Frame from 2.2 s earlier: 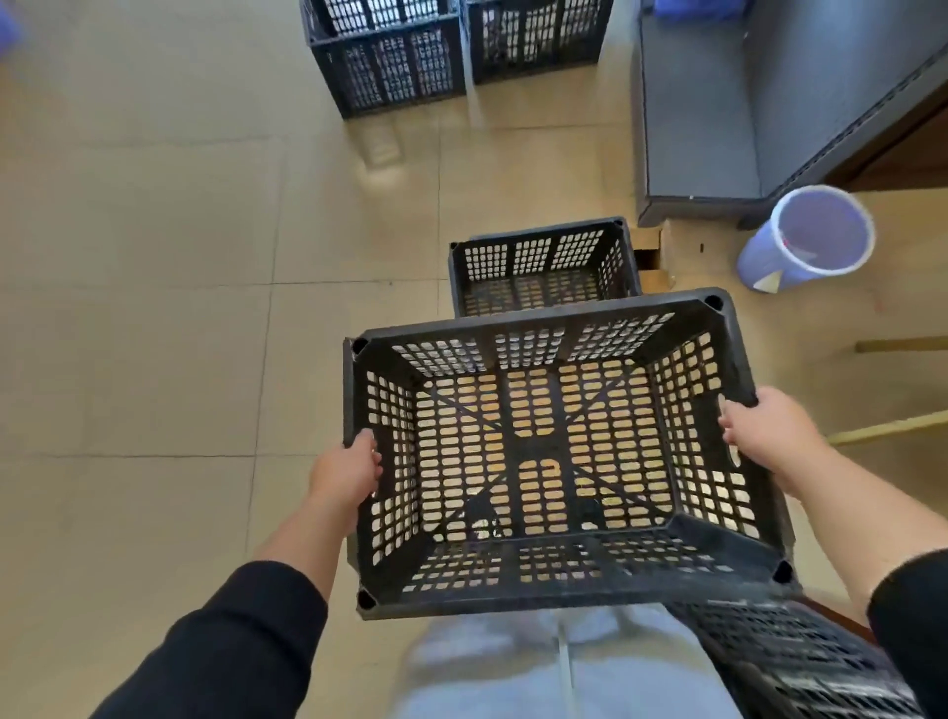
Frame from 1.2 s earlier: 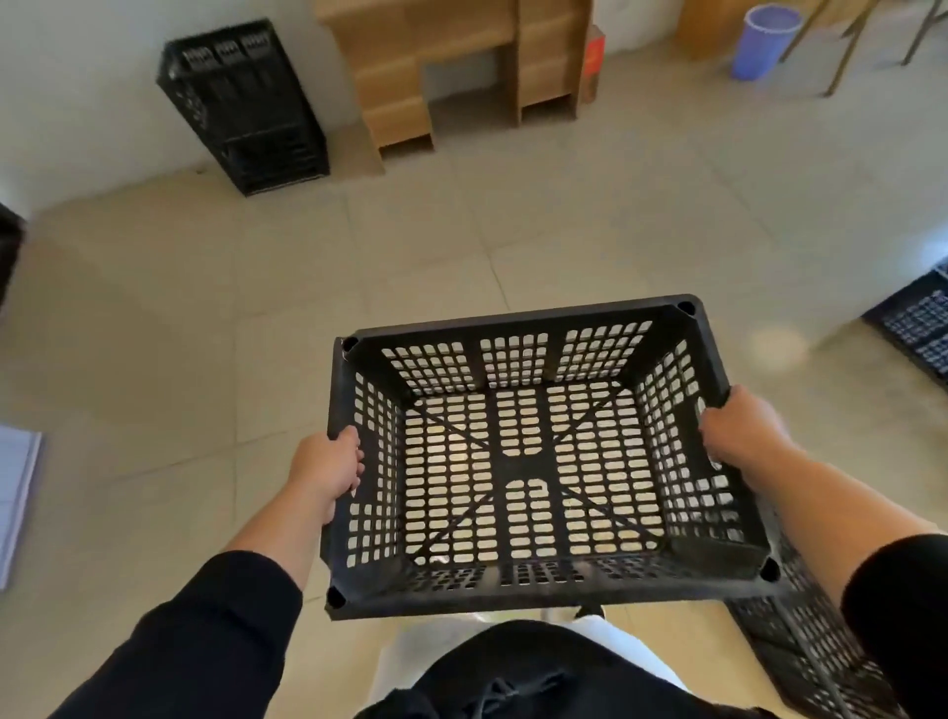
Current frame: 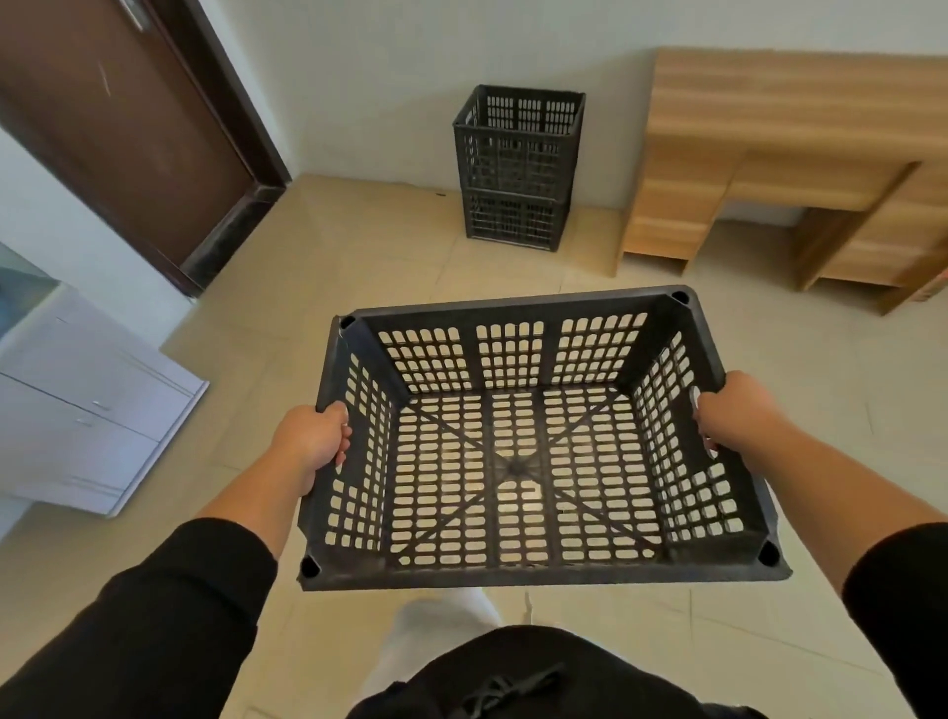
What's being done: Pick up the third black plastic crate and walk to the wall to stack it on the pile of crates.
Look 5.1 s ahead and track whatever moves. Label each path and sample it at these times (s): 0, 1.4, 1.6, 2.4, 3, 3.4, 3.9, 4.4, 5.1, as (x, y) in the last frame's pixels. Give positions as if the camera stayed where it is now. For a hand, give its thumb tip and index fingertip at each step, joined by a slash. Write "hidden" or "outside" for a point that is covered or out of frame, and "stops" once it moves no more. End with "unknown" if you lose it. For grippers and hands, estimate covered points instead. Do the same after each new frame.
black plastic crate: (526, 445) (504, 129) (505, 106) (527, 50) (522, 45) (522, 55) stops
left hand: (339, 404)/(348, 430) (404, 85)/(409, 98) (415, 65)/(419, 76) (453, 1)/(455, 13) (458, 10)/(459, 22) (461, 24)/(460, 36) (464, 29)/(461, 41) (462, 30)/(460, 41) (464, 28)/(455, 31)
right hand: (695, 393)/(706, 397) (593, 71)/(598, 82) (590, 55)/(595, 63) (603, 18)/(605, 29) (588, 13)/(594, 21) (586, 22)/(593, 30) (586, 32)/(596, 37) stops

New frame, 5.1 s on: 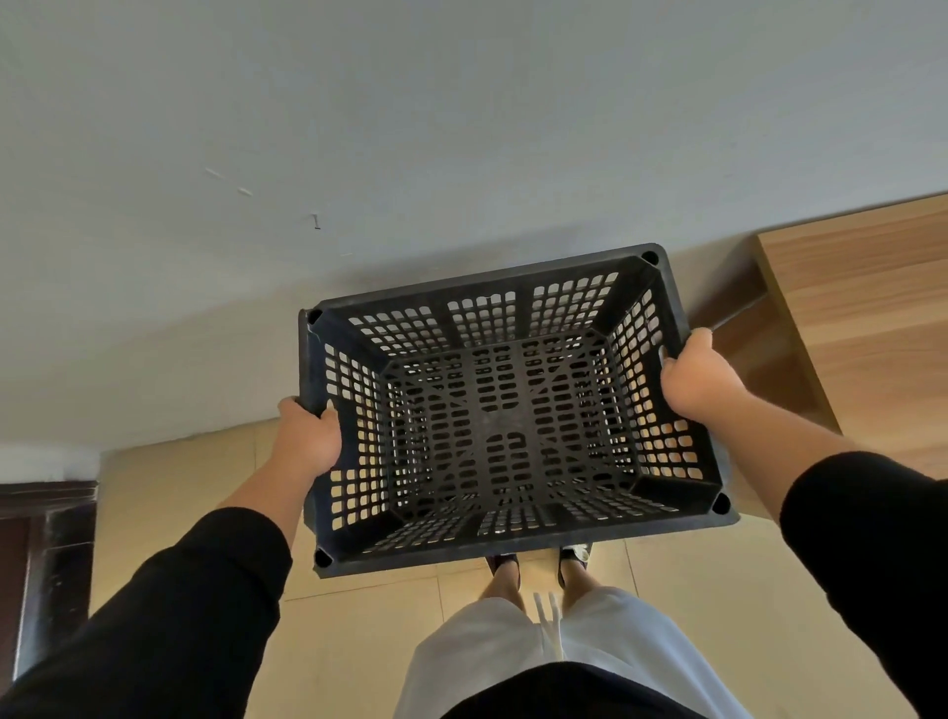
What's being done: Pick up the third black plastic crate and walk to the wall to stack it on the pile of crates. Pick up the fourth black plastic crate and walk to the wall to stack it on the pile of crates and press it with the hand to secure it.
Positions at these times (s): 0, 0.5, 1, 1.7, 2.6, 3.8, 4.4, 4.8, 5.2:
black plastic crate: (501, 415) (505, 416) (520, 412) (520, 412) hidden hidden hidden hidden hidden
left hand: (327, 408)/(301, 404) (431, 426)/(415, 393) (547, 452)/(544, 411) outside outside unknown
right hand: (669, 367)/(690, 349) (675, 414)/(702, 371) (730, 533)/(778, 500) outside outside unknown

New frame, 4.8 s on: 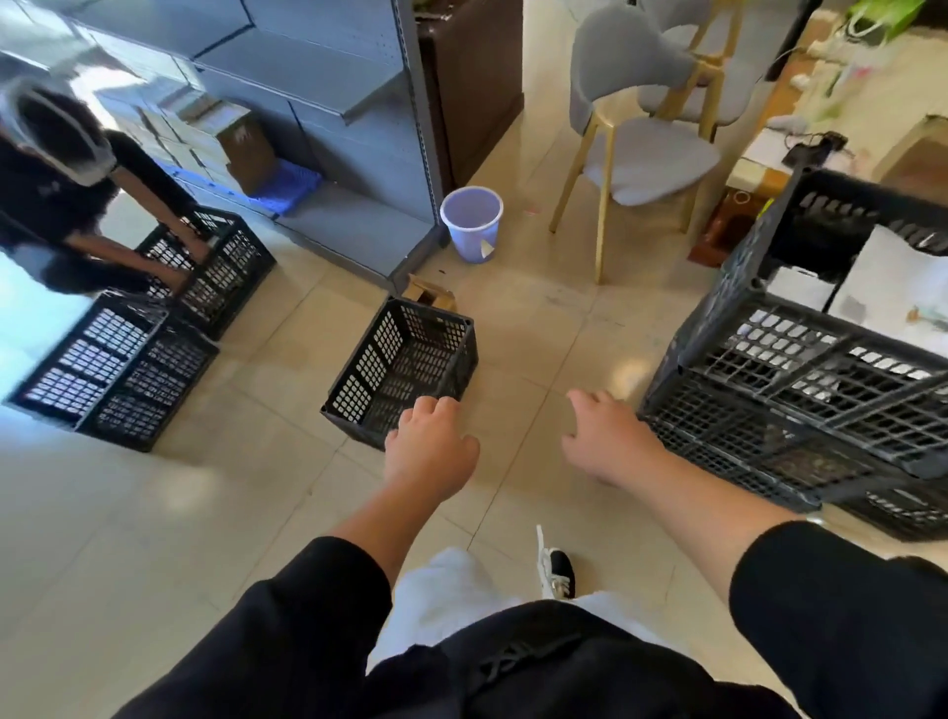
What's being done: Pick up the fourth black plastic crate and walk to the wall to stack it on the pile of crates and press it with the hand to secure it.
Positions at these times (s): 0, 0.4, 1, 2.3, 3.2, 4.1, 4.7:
black plastic crate with chipped rim: (401, 371) (401, 371) (401, 371) (407, 379) (414, 382) (356, 336) (368, 458)
left hand: (469, 433)/(456, 407) (421, 335)/(408, 325) (353, 287)/(342, 291) (369, 410)/(361, 423) (353, 427)/(355, 429) (274, 407)/(297, 410) (467, 575)/(481, 553)
right hand: (565, 432)/(571, 395) (499, 313)/(501, 290) (422, 230)/(419, 223) (424, 309)/(427, 301) (422, 301)/(425, 301) (330, 208)/(340, 210) (243, 332)/(242, 332)

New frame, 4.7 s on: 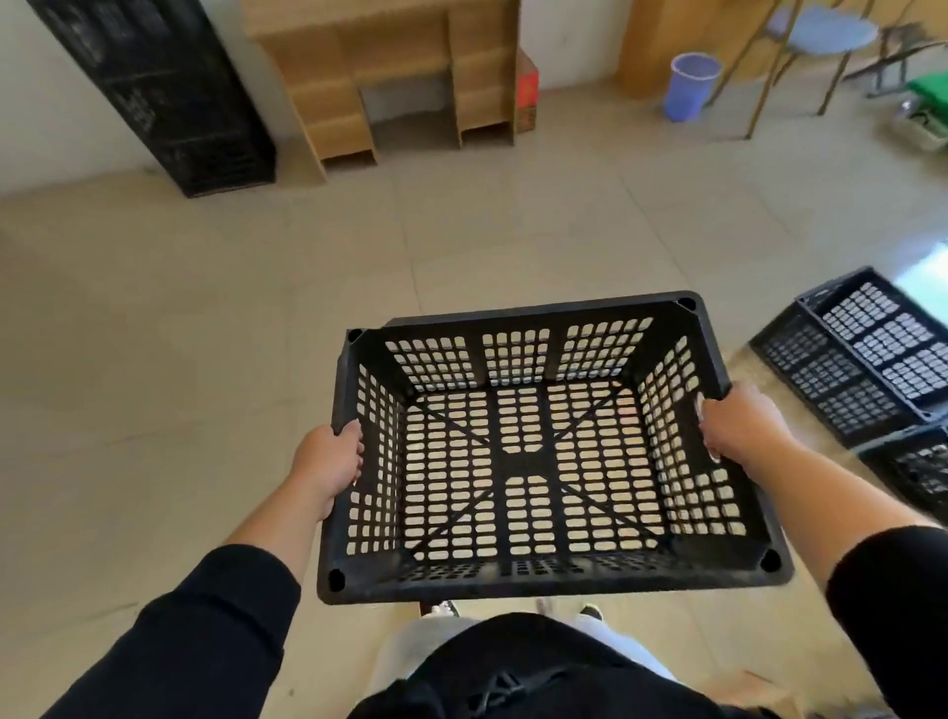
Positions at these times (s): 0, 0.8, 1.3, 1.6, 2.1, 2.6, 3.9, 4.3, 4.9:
black plastic crate with chipped rim: (533, 452) (294, 315) (199, 234) (141, 197) (120, 130) (65, 69) outside outside outside
left hand: (352, 424)/(358, 448) (112, 346)/(130, 367) (28, 277)/(48, 291) outside outside outside outside outside outside
right hand: (710, 409)/(719, 412) (400, 227)/(413, 228) (281, 144)/(298, 146) (221, 115)/(240, 119) (199, 68)/(216, 75) (131, 7)/(142, 13) unknown

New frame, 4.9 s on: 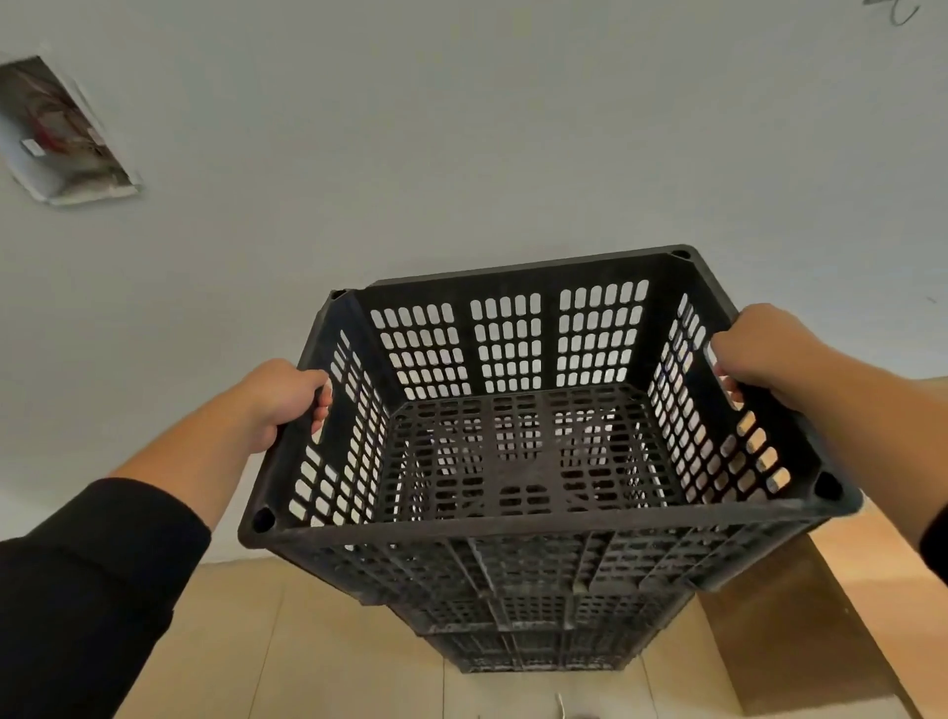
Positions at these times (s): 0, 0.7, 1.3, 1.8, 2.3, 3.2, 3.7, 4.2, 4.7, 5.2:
left hand: (318, 384)/(323, 405) (333, 373)/(342, 386) (336, 384)/(344, 397) (337, 375)/(345, 396) (336, 375)/(343, 395) (515, 423)/(496, 399) (510, 421)/(496, 372) (443, 357)/(428, 316) (400, 357)/(379, 310) (398, 367)/(379, 312)
right hand: (724, 374)/(722, 378) (708, 346)/(707, 355) (713, 351)/(714, 365) (712, 367)/(714, 364) (705, 350)/(707, 365) (532, 411)/(542, 421) (528, 402)/(540, 417) (578, 355)/(594, 325) (654, 335)/(682, 281) (652, 344)/(681, 284)

